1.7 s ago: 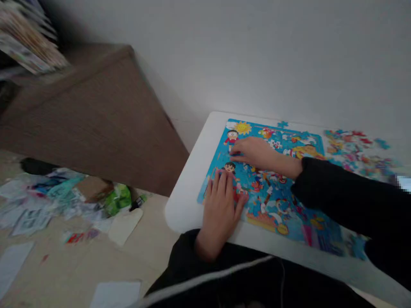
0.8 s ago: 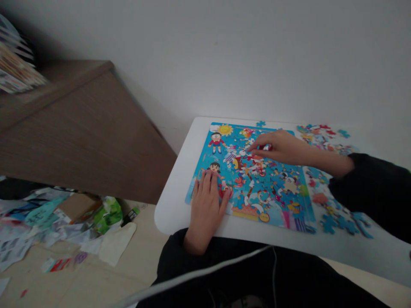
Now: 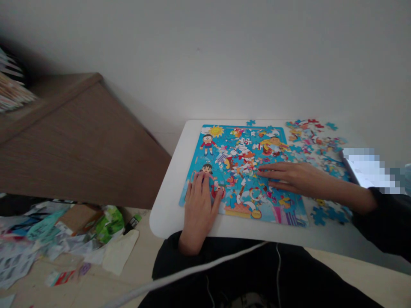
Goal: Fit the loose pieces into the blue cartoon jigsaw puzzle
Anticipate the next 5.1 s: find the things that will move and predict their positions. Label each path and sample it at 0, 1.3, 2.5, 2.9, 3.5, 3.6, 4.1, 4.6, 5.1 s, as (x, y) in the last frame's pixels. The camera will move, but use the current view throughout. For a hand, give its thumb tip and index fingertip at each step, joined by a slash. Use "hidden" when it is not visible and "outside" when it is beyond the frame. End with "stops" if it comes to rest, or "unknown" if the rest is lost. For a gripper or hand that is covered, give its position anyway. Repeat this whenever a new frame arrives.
small blue jigsaw piece: hidden hidden (312, 165) (281, 149) (256, 136) (257, 139) (212, 149) (202, 157) (203, 158)
left hand: (221, 191)/(210, 175) (216, 206)/(215, 235) (230, 207)/(231, 218) (232, 207)/(233, 214) (232, 208)/(233, 215) (233, 209)/(234, 217) (235, 210)/(235, 220) stops
right hand: (271, 183)/(257, 175) (318, 212)/(348, 242) (338, 221)/(349, 228) unknown

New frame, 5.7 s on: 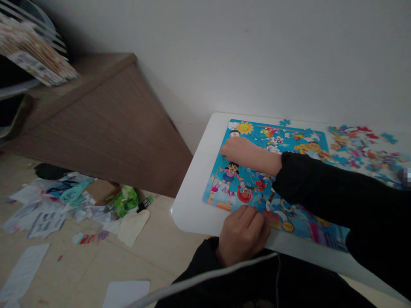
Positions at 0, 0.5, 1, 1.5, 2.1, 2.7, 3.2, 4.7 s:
left hand: (264, 218)/(261, 227) (266, 216)/(260, 224) (262, 219)/(263, 210) (266, 225)/(266, 210) (246, 215)/(248, 200) (296, 228)/(302, 204) (294, 221)/(303, 201) (307, 234)/(314, 218)
right hand: (224, 153)/(224, 158) (249, 143)/(244, 143) (373, 262)/(345, 242) (340, 258)/(328, 244) (338, 262)/(328, 246) (355, 259)/(342, 243) (372, 262)/(363, 240) (364, 175)/(357, 163)

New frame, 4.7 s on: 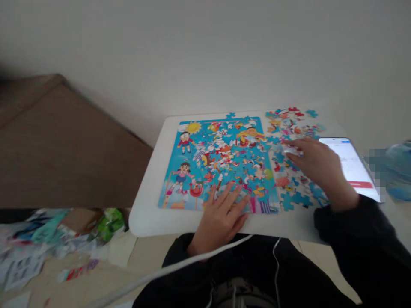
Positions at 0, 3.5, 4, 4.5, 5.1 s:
yellow and orange jigsaw piece: hidden (301, 111) (301, 111) (280, 111) (258, 129)
right hand: (289, 151)/(286, 142) (301, 125)/(290, 121) (294, 122)/(281, 119) (286, 120)/(273, 117) (262, 136)/(260, 133)

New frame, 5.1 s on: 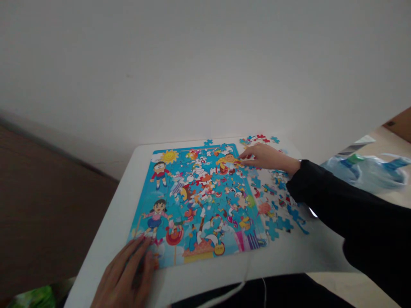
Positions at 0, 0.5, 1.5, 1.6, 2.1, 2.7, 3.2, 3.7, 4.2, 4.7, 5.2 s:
yellow and orange jigsaw piece: (238, 162) (245, 165) (216, 175) (217, 175) (217, 178) (219, 175) hidden hidden hidden hidden hidden
blue and pink jigsaw piece: hidden hidden hidden hidden hidden hidden (189, 192) (193, 192) (197, 195) (189, 208) (180, 219)
left hand: (152, 260)/(151, 242) (151, 258)/(152, 242) (151, 260)/(152, 243) (151, 259)/(152, 243) (152, 258)/(152, 242) (153, 259)/(154, 244) (158, 256)/(160, 242) (183, 218)/(182, 210) (190, 214)/(187, 209) (183, 227)/(186, 211) (181, 234)/(183, 213)
right hand: (241, 163)/(239, 160) (249, 166)/(243, 161) (222, 184)/(219, 176) (222, 185)/(219, 177) (223, 183)/(216, 175) (222, 180)/(221, 171) (191, 194)/(191, 189) (195, 192)/(192, 189) (200, 198)/(196, 193) (191, 210)/(188, 202) (184, 219)/(183, 213)

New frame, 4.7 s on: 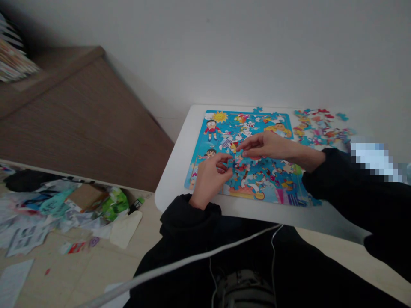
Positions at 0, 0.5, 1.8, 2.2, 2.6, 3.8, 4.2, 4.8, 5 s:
blue and pink jigsaw piece: (238, 155) (232, 160) (194, 161) (195, 161) (199, 160) (201, 158) stops
left hand: (230, 169)/(233, 158) (232, 170)/(233, 157) (197, 161)/(197, 154) (199, 161)/(196, 154) (202, 164)/(200, 160) stops
right hand: (243, 155)/(236, 152) (237, 158)/(233, 157) (246, 161)/(244, 157) (251, 159)/(250, 155) (225, 151)/(220, 151) (213, 158)/(204, 156) (213, 162)/(212, 164) unknown

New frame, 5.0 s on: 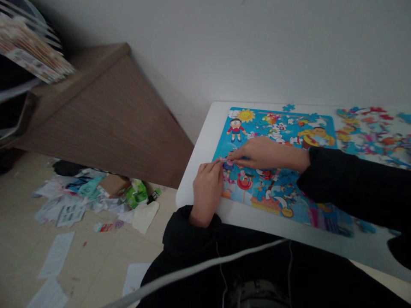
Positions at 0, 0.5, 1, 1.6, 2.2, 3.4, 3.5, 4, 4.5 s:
blue and pink jigsaw piece: (224, 161) (226, 169) stops
blue patterned jigsaw piece: hidden hidden hidden hidden hidden (280, 164) (281, 162) (252, 165) (244, 169)
left hand: (221, 170)/(224, 162) (213, 176)/(216, 172) (219, 185)/(221, 182) (224, 192)/(223, 181) (229, 201)/(230, 193) (242, 206)/(245, 199) (242, 206)/(245, 199) (242, 199)/(245, 190) (247, 190)/(248, 177)
right hand: (234, 161)/(228, 161) (259, 168)/(251, 168) (236, 194)/(236, 187) (230, 193)/(233, 185) (246, 195)/(246, 188) (287, 174)/(280, 162) (287, 173)/(282, 160) (255, 165)/(252, 164) (246, 171)/(246, 165)

